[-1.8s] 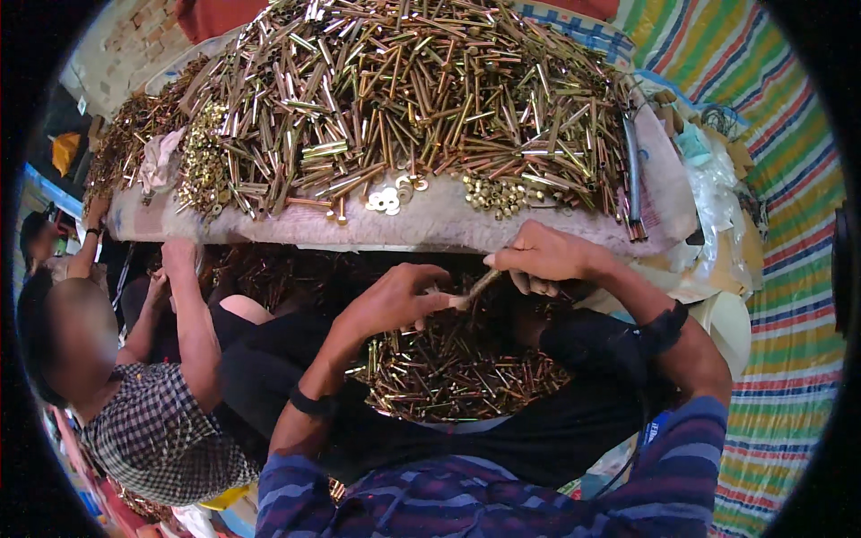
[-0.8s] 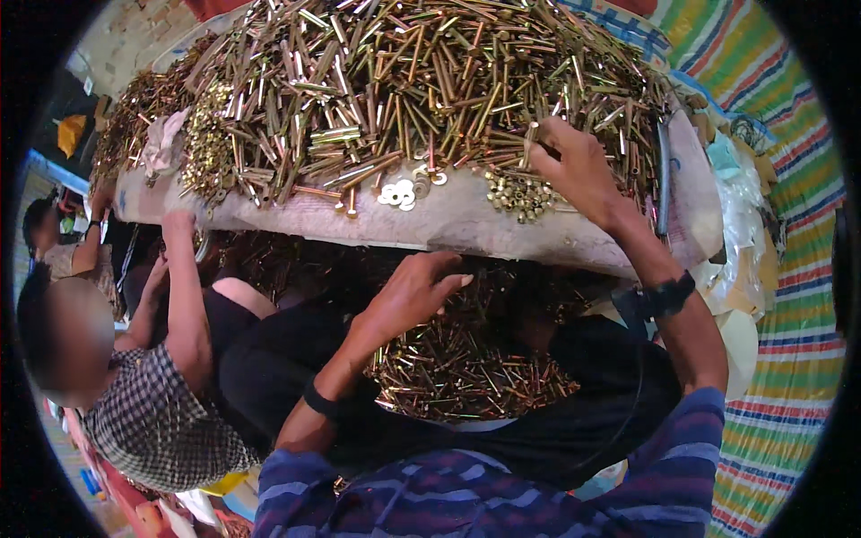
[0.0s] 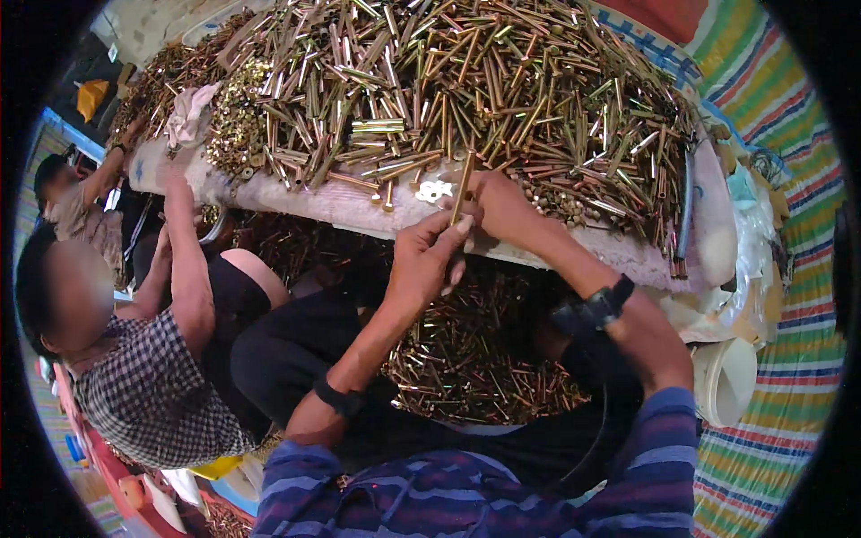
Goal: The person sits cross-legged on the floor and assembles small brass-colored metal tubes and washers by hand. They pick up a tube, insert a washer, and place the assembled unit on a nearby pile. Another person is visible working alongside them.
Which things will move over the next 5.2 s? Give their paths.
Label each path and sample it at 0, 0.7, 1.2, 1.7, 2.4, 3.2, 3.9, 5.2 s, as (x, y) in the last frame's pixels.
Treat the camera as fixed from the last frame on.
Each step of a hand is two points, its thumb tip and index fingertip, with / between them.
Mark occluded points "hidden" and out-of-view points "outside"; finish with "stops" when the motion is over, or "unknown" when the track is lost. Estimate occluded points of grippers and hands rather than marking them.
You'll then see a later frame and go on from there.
long brass bolt: (461, 191) (481, 213) (527, 258) (522, 250) (527, 251) (534, 254) (523, 255) (519, 258)
small metal washer: hidden (527, 187) (518, 270) (502, 269) (508, 269) (508, 274) hidden hidden
brass sleeve tube: hidden hidden hidden hidden (606, 204) (586, 223) (523, 254) (520, 257)
small brass cone nut: hidden hidden hidden hidden hidden hidden (593, 215) (551, 244)
left hand: (465, 222)/(473, 227) (477, 246)/(478, 254) (507, 281)/(499, 295) (504, 278)/(505, 284) (510, 279)/(507, 290) (509, 285)/(508, 288) (514, 283)/(503, 295) (506, 282)/(492, 294)
right hand: (457, 202)/(448, 188) (533, 189)/(525, 187) (529, 270)/(521, 263) (604, 214)/(607, 211) (606, 209)/(599, 205) (580, 231)/(574, 235) (592, 218)/(592, 205) (558, 256)/(551, 236)

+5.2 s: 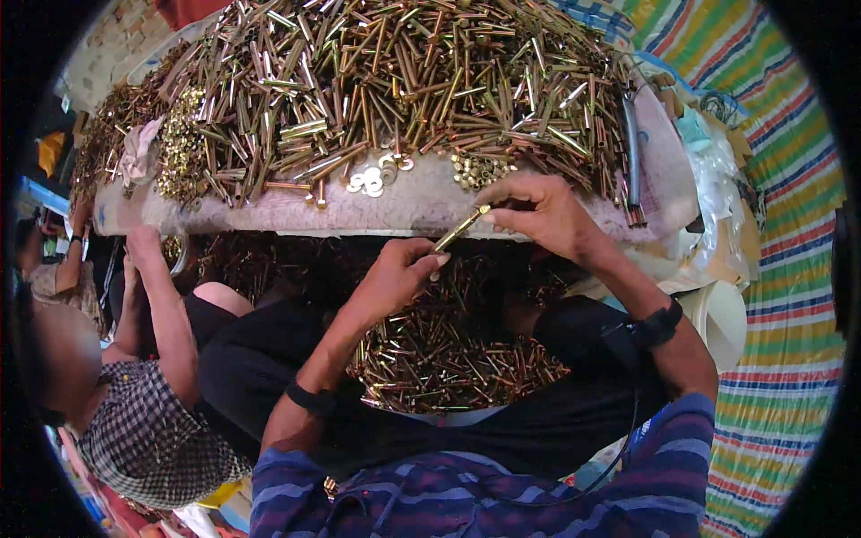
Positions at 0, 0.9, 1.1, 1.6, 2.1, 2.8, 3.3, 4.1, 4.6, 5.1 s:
long brass bolt: (457, 231) (453, 248) (451, 246) (460, 251) hidden hidden hidden hidden hidden hidden
brass sleeve tube: (457, 230) (453, 248) (451, 246) (460, 251) hidden hidden hidden hidden hidden hidden
small brass cone nut: (483, 210) (474, 236) (472, 235) hidden hidden hidden hidden hidden hidden hidden
long brass bolt: hidden hidden hidden hidden hidden (453, 153) (428, 209) (339, 175) (428, 210) (442, 231)
small metal washer: hidden hidden hidden hidden hidden hidden hidden (388, 173) (434, 176) (456, 213)
left hand: (447, 257)/(437, 273) (439, 267)/(430, 272) (442, 264)/(432, 268) (443, 270)/(434, 271) (461, 291)/(447, 260) (410, 237)/(401, 197) (385, 236)/(390, 217) (361, 197)/(375, 209) (425, 242)/(425, 253) (432, 258)/(433, 262)
right hand: (492, 220)/(483, 201) (474, 234)/(499, 237) (473, 229)/(496, 250) (476, 230)/(509, 261) (482, 132)/(494, 132) (454, 169)/(461, 149) (422, 187)/(425, 186) (386, 190)/(402, 172) (435, 177)/(439, 177) (465, 206)/(457, 213)

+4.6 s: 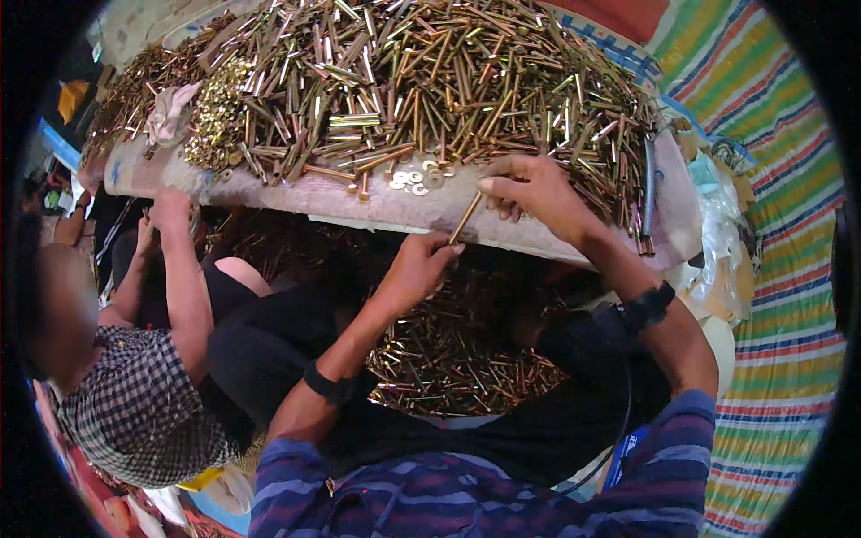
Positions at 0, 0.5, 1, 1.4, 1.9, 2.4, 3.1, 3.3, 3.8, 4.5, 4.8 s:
long brass bolt: (465, 217) (475, 238) (493, 242) (487, 237) (484, 237) (478, 231) (492, 233) (491, 241) (478, 236) (483, 241) (490, 243)
small metal washer: (482, 186) (496, 223) (479, 260) (471, 256) (468, 257) (465, 251) (474, 256) (475, 258) hidden hidden hidden
brass sleeve tube: hidden hidden hidden hidden hidden (524, 174) (537, 191) (504, 232) (480, 234) (484, 239) (490, 241)
small brass cone nut: hidden hidden hidden hidden hidden hidden hidden hidden hidden (556, 212) (532, 220)
left hand: (460, 246)/(457, 257) (464, 262)/(462, 266) (479, 266)/(480, 271) (473, 263)/(473, 269) (471, 265)/(470, 273) (470, 259)/(466, 269) (475, 266)/(476, 272) (480, 269)/(480, 270) (474, 265)/(470, 274) (478, 267)/(469, 276) (483, 268)/(473, 277)
right hand: (484, 186)/(484, 187) (505, 216)/(495, 222) (507, 253)/(499, 245) (543, 185)/(543, 181) (534, 187)/(540, 183) (537, 194)/(545, 188) (523, 210)/(518, 212) (500, 240)/(497, 243) (521, 231)/(514, 229) (557, 216)/(564, 205) (539, 231)/(535, 218)

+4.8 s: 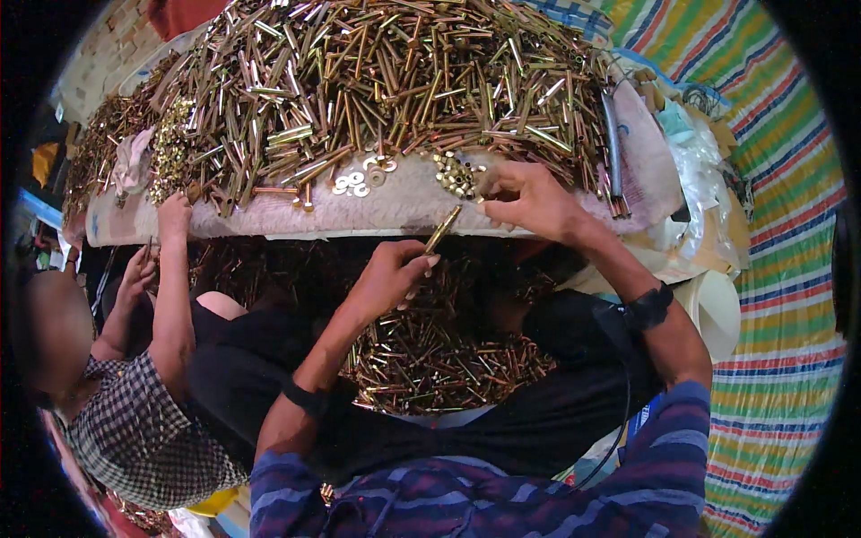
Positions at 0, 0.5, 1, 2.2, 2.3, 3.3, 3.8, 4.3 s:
long brass bolt: (441, 231) (445, 234) (443, 237) (437, 250) (438, 251) (435, 254) (437, 253) (435, 243)
brass sleeve tube: (441, 230) (445, 234) (443, 237) (437, 250) (438, 251) (435, 254) (437, 253) (435, 243)
small brass cone nut: (480, 200) (467, 213) (467, 220) (459, 236) (459, 238) hidden hidden hidden
left hand: (437, 260)/(430, 270) (431, 265)/(424, 275) (426, 266)/(419, 266) (421, 273)/(412, 277) (422, 274)/(413, 277) (429, 278)/(421, 280) (430, 274)/(425, 276) (431, 266)/(424, 270)
right hand: (488, 210)/(484, 197) (475, 224)/(467, 209) (475, 227)/(473, 217) (470, 239)/(476, 226) (469, 239)/(476, 225) (459, 244)/(480, 240) (461, 239)/(481, 235) (452, 221)/(473, 235)

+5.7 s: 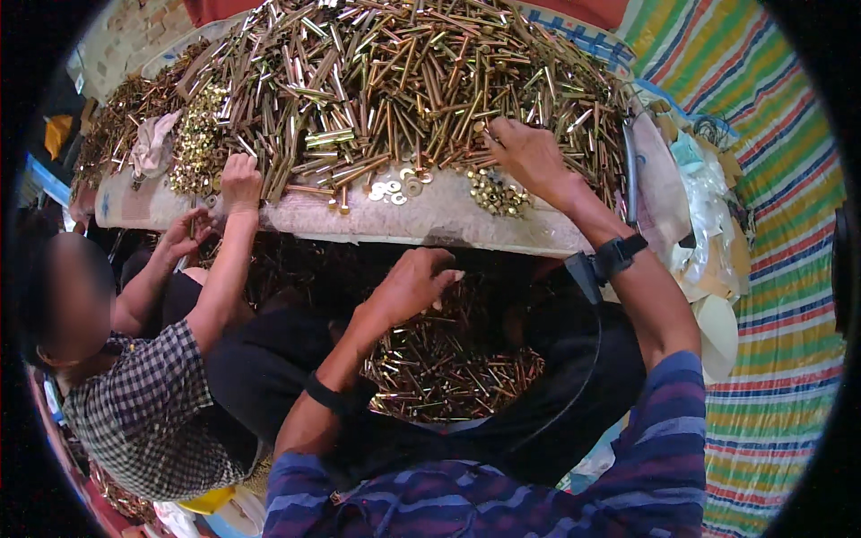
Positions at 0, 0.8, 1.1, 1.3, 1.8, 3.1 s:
long brass bolt: (490, 133) (441, 214) (399, 190) (392, 186) (398, 190) (451, 228)
small metal washer: hidden hidden hidden (415, 182) (430, 197) (470, 211)
left hand: (460, 276)/(453, 263) (412, 236)/(411, 233) (403, 215)/(407, 234) (401, 212)/(404, 231) (405, 216)/(409, 232) (446, 250)/(444, 263)
right hand: (491, 139)/(501, 132) (457, 185)/(450, 200) (429, 197)/(419, 180) (424, 200)/(422, 182) (431, 203)/(440, 184) (474, 217)/(470, 228)

